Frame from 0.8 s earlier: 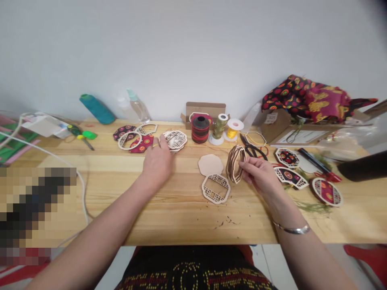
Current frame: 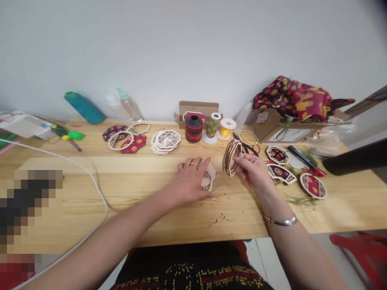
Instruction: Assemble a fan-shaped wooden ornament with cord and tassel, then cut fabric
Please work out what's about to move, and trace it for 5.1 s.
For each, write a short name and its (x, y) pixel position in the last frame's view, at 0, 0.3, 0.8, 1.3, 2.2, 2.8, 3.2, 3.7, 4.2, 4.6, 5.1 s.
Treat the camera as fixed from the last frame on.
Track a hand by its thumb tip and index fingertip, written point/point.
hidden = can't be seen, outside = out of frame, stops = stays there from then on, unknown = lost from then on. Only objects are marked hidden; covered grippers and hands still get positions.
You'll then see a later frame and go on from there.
stack of thin wooden ring frames: (232, 157) (219, 163) (207, 167) (204, 169) (204, 169) (204, 169) (204, 169) (202, 167) (204, 166) (212, 165) (212, 165)
solid wooden backing plate: (210, 171) (192, 168) (184, 159) (197, 171) (211, 158) (203, 172) (167, 144) (171, 146) (173, 147) (173, 147) (178, 149)
octagonal wooden lattice frame: (204, 180) (187, 177) (170, 169) (180, 179) (185, 186) (177, 191) (177, 191) (177, 191) (177, 191) (177, 193) (181, 197)
left hand: (211, 193)/(209, 158) (197, 184)/(189, 151) (172, 146)/(189, 147) (183, 158)/(202, 161) (182, 178)/(190, 171) (195, 171)/(198, 168) (163, 151)/(160, 154) (167, 152)/(164, 152) (169, 153)/(167, 150) (170, 153)/(169, 147) (172, 153)/(172, 147)
right hand: (233, 157)/(239, 165) (226, 162)/(232, 170) (215, 158)/(218, 157) (206, 165)/(210, 165) (219, 150)/(217, 152) (210, 160)/(207, 161) (222, 148)/(222, 148) (206, 180)/(202, 151) (200, 186)/(198, 153) (183, 207)/(176, 181) (189, 206)/(185, 177)

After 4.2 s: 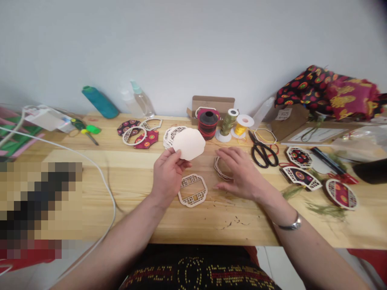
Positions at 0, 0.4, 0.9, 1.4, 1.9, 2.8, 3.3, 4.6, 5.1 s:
stack of thin wooden ring frames: (223, 167) (196, 162) stops
solid wooden backing plate: (189, 144) (188, 144) (193, 147) (235, 146) (233, 161) (201, 159) stops
octagonal wooden lattice frame: (192, 190) (191, 192) (196, 197) (203, 190) (193, 176) (172, 164) stops
red cloth with gold pattern: (353, 97) (353, 97) (353, 97) (353, 97) (353, 97) (353, 97) (361, 88) (237, 189) (215, 191)
left hand: (184, 150)/(182, 147) (185, 150)/(183, 144) (187, 150)/(186, 144) (222, 196)/(211, 172) (191, 186)/(197, 170) (194, 178)/(200, 163) (191, 172)/(194, 159) (226, 204)/(217, 154) (218, 175)/(218, 183)
right hand: (214, 185)/(213, 151) (196, 206)/(189, 179) (204, 207)/(200, 176) (241, 145)/(238, 147) (238, 156)/(244, 165) (212, 168)/(208, 167) (352, 87)/(363, 92) (234, 177)/(228, 186) (231, 184)/(219, 176)

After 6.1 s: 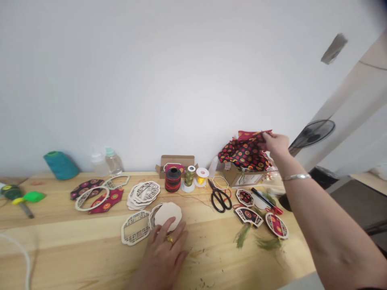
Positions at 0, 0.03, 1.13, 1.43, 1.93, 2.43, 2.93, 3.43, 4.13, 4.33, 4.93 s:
stack of thin wooden ring frames: (162, 218) (162, 218) (162, 218) (162, 218) (162, 218) (161, 221) (159, 225) (157, 230) (154, 238) (154, 235) (142, 195)
solid wooden backing plate: (168, 216) (168, 216) (168, 216) (168, 216) (168, 216) (165, 218) (163, 222) (162, 226) (159, 236) (157, 233) (145, 193)
octagonal wooden lattice frame: (137, 227) (137, 227) (137, 227) (137, 227) (138, 227) (137, 229) (143, 194) (143, 195) (143, 195) (143, 195) hidden
red cloth with gold pattern: (253, 135) (255, 132) hidden hidden (210, 188) stops
black fabric with colorful circles: (243, 153) (244, 151) hidden outside outside outside stops
single thin wooden ring frame: hidden hidden hidden hidden hidden hidden hidden hidden hidden (146, 253) (157, 245)

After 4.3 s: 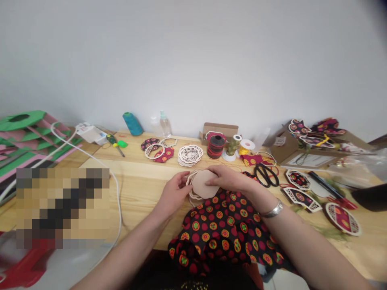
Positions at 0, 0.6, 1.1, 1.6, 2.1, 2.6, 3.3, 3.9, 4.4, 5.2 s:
stack of thin wooden ring frames: (202, 184) (189, 152) (194, 150) stops
solid wooden backing plate: (205, 184) (192, 152) (195, 149) stops
black fabric with colorful circles: (223, 227) (223, 227) (223, 227) (227, 219) (229, 219) (230, 219) (207, 211) (209, 209) (211, 208) (206, 194)
single thin wooden ring frame: (195, 196) (203, 193) (187, 184) (189, 152) (192, 147) stops
left hand: (196, 184)/(191, 172) (194, 201)/(200, 200) (173, 197)/(184, 199) (188, 160)/(192, 160) (192, 156)/(195, 146) (191, 208)/(194, 215) (196, 211)/(198, 197) (202, 205)/(202, 197) (200, 203)/(197, 197) (169, 190)/(178, 171)
right hand: (206, 184)/(202, 178) (194, 150)/(196, 147) (214, 170)/(216, 170) (242, 202)/(237, 198) (249, 212)/(244, 203) (250, 208)/(243, 207) (229, 213)/(224, 210) (222, 216)/(224, 208) (252, 199)/(248, 201) (285, 202)/(282, 196)

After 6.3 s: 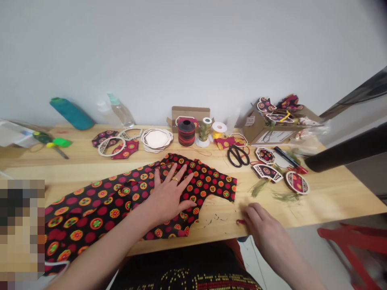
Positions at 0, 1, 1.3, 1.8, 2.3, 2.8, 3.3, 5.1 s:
small red fabric scrap: (241, 222) (247, 236) (247, 236) (247, 236) (247, 236) (247, 236) hidden hidden
left hand: (192, 198)/(193, 173) (181, 185)/(180, 166) (119, 160)/(131, 152) (159, 182)/(168, 174) (150, 193)/(157, 189) (179, 191)/(181, 174) (180, 195)/(181, 172) (184, 191)/(185, 183)
right hand: (249, 217)/(242, 218) (205, 204)/(201, 180) (206, 203)/(201, 181) (216, 192)/(208, 178) (215, 190)/(206, 177) (241, 196)/(239, 198) (267, 244)/(275, 260) unknown

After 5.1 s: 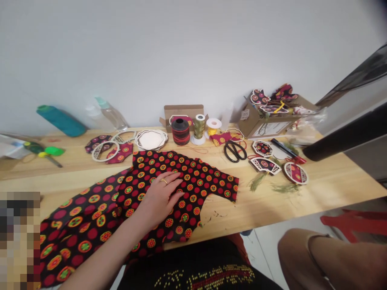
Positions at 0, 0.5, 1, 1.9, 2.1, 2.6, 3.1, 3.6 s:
solid wooden backing plate: (151, 139) (151, 139) (147, 141) (155, 155) (155, 159) (177, 173) (195, 197) (212, 200)
single thin wooden ring frame: (150, 139) (150, 139) (147, 140) (160, 152) (158, 135) (147, 138) (150, 138) (150, 138)
left hand: (181, 191)/(182, 182) (181, 190)/(183, 181) (178, 191)/(182, 182) (146, 167)/(148, 162) (151, 168)/(152, 170) (167, 177)/(170, 181) (189, 203)/(192, 207) (199, 210)/(202, 213)

